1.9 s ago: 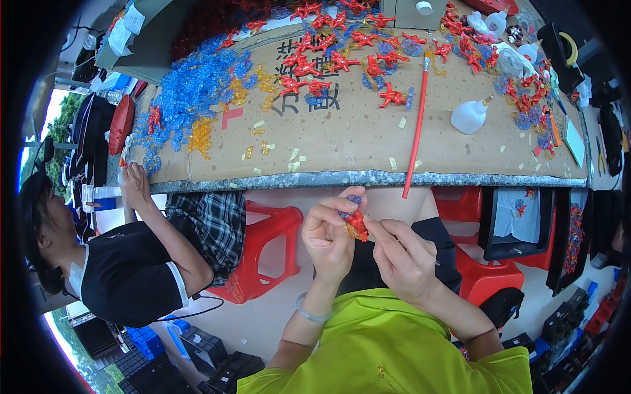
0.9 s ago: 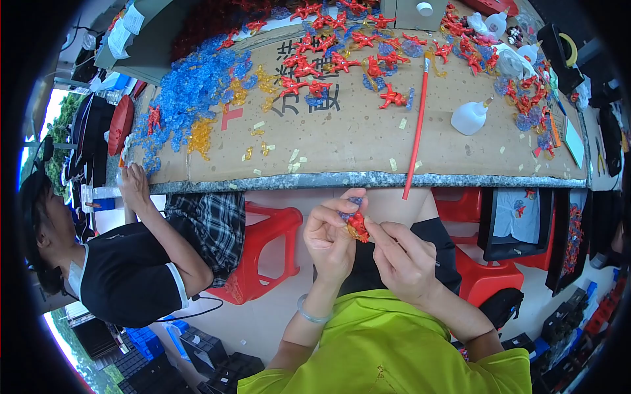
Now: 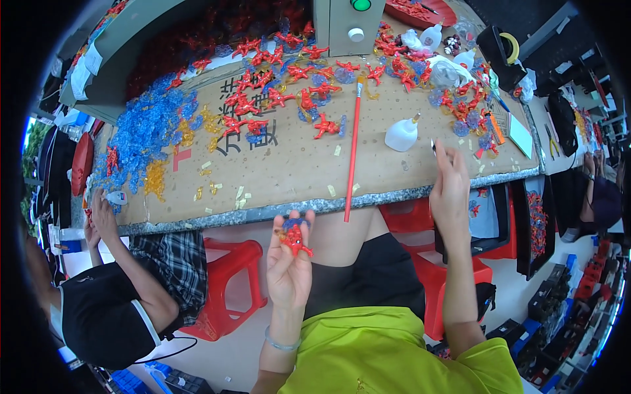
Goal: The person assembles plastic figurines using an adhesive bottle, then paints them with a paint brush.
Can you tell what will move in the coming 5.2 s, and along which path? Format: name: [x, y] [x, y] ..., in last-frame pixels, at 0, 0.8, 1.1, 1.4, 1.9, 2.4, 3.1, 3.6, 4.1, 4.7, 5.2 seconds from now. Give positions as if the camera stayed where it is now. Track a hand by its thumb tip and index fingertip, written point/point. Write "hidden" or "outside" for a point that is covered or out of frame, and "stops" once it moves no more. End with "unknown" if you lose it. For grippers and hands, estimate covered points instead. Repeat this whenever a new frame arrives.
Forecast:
red, blue and amber plastic figurine: [294, 237] [290, 244] [300, 241] [305, 237] [308, 232] [311, 232] [311, 229] [315, 229] [317, 230] stops
red-handled paint brush: [353, 151] [367, 159] [393, 198] [400, 238] [400, 272] [406, 252] [413, 249] [409, 258] [419, 274] [384, 311] [407, 281]
left hand: [288, 247]/[278, 216] [300, 247]/[293, 223] [307, 248]/[303, 231] [305, 243]/[315, 225] [308, 238]/[317, 221] [311, 238]/[315, 219] [315, 238]/[322, 223] [317, 236]/[324, 222] [317, 237]/[326, 224] [314, 239]/[329, 227] [322, 241]/[326, 225]
right hand: [445, 169]/[443, 138] [364, 115]/[375, 98] [402, 135]/[409, 111] [418, 222]/[424, 204] [348, 260]/[349, 242] [345, 253]/[343, 242] [346, 247]/[344, 237] [338, 259]/[341, 243] [345, 260]/[350, 242] [333, 301]/[347, 263] [342, 281]/[355, 251]

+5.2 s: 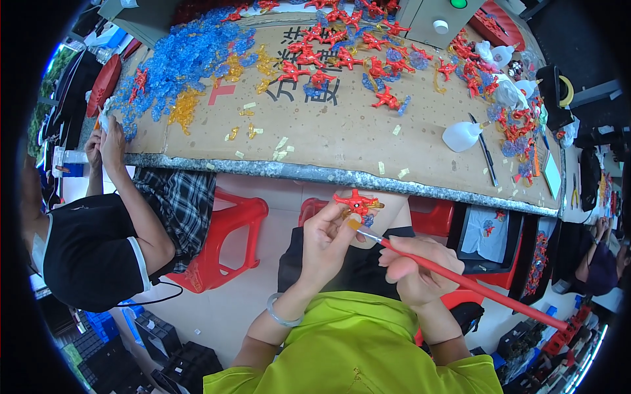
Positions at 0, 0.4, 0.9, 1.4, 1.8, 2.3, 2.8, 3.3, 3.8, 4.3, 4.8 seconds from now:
red, blue and amber plastic figurine: [359, 206] [361, 213] [365, 224] [374, 229] [343, 225] [344, 210] [377, 199] [374, 192] [371, 194] stops
red-handled paint brush: [459, 279] [461, 261] [419, 244] [421, 236] [430, 161] [413, 116] stops
white adhesive bottle: [460, 136] [460, 136] [460, 136] [460, 136] [460, 136] [460, 136] [463, 134] [420, 237] [414, 241] stops
left hand: [357, 217]/[364, 202] [357, 221]/[365, 211] [341, 207]/[368, 208] [352, 226]/[373, 213] [323, 239]/[343, 205] [326, 227]/[341, 192] [365, 215]/[369, 180] [367, 214]/[365, 175] [370, 220]/[363, 177] [361, 217]/[359, 177] [360, 216]/[358, 176]
right hand: [376, 265]/[400, 237] [408, 233]/[412, 223] [383, 217]/[384, 214] [385, 210]/[385, 209] [399, 176]/[385, 181] [435, 177]/[440, 163] [453, 141]/[470, 125] [399, 248]/[428, 216] [393, 247]/[420, 221] stops

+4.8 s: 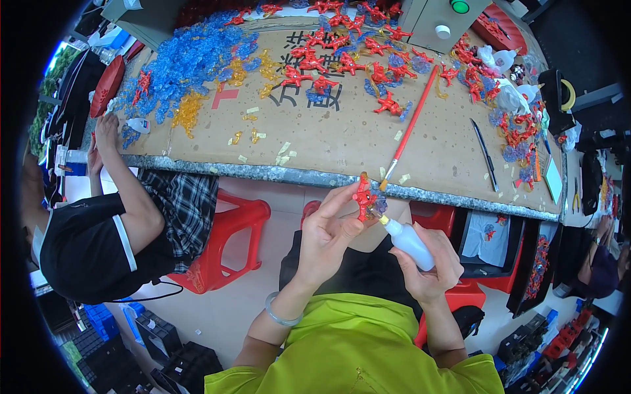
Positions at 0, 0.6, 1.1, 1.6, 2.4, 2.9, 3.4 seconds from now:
red, blue and amber plastic figurine: [369, 199] [368, 199] [368, 199] [359, 197] [322, 202] [327, 200] [304, 234]
white adhesive bottle: [410, 245] [410, 245] [410, 245] [443, 221] [462, 146] stops
orange lighter: [537, 167] [537, 167] [537, 167] [537, 167] [537, 167] [557, 160] [429, 248]
left hand: [360, 221]/[359, 182] [362, 222]/[360, 182] [360, 221]/[358, 182] [350, 217]/[347, 180] [310, 217]/[314, 184] [313, 213]/[314, 178] [281, 253]/[302, 219]
right hand: [393, 249]/[417, 226] [393, 247]/[418, 225] [393, 248]/[418, 226] [420, 226]/[444, 198] [549, 155]/[550, 151] [545, 160]/[550, 160] [451, 232]/[414, 227]

